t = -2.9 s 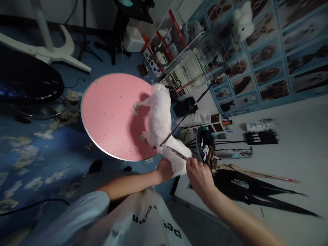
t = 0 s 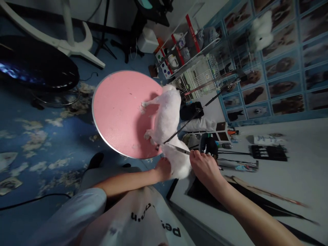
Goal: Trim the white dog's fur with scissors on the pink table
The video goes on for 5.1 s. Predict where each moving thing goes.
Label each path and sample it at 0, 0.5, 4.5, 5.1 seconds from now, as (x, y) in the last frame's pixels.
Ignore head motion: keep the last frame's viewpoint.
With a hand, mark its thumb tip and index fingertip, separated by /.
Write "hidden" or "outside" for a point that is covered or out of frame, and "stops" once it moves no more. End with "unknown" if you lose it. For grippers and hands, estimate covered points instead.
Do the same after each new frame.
metal grooming scissors: (184, 151) (183, 152) (176, 151) (181, 147)
small white dog: (169, 128) (169, 128) (176, 125) (178, 127)
left hand: (174, 172)/(173, 164) (177, 171)/(176, 163) (167, 140)/(168, 141) (167, 145)/(165, 138)
right hand: (195, 158)/(193, 156) (195, 158)/(192, 156) (168, 155)/(170, 154) (179, 155)/(180, 149)

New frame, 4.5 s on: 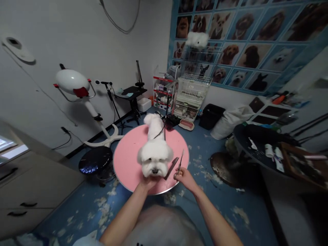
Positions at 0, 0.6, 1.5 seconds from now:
metal grooming scissors: (180, 166) (172, 160) (175, 159)
right hand: (173, 175)/(175, 173) (175, 169)/(173, 162) (176, 172)/(174, 166)

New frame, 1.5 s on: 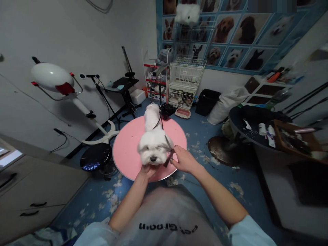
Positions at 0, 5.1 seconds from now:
left hand: (150, 155)/(153, 150) (156, 149)/(159, 148)

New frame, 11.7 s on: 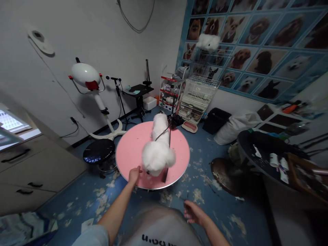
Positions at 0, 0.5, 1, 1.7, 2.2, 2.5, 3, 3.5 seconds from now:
metal grooming scissors: hidden (187, 182) (179, 163) (172, 154) (173, 158) (173, 157) (174, 152) (170, 150)

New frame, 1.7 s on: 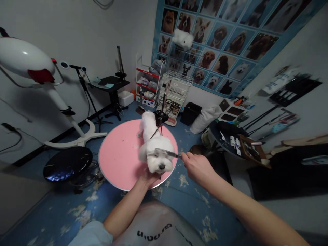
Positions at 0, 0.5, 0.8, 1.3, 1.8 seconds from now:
right hand: (189, 165)/(184, 162) (182, 168)/(179, 161) (182, 166)/(178, 160) (185, 160)/(182, 154) (185, 155)/(182, 152)

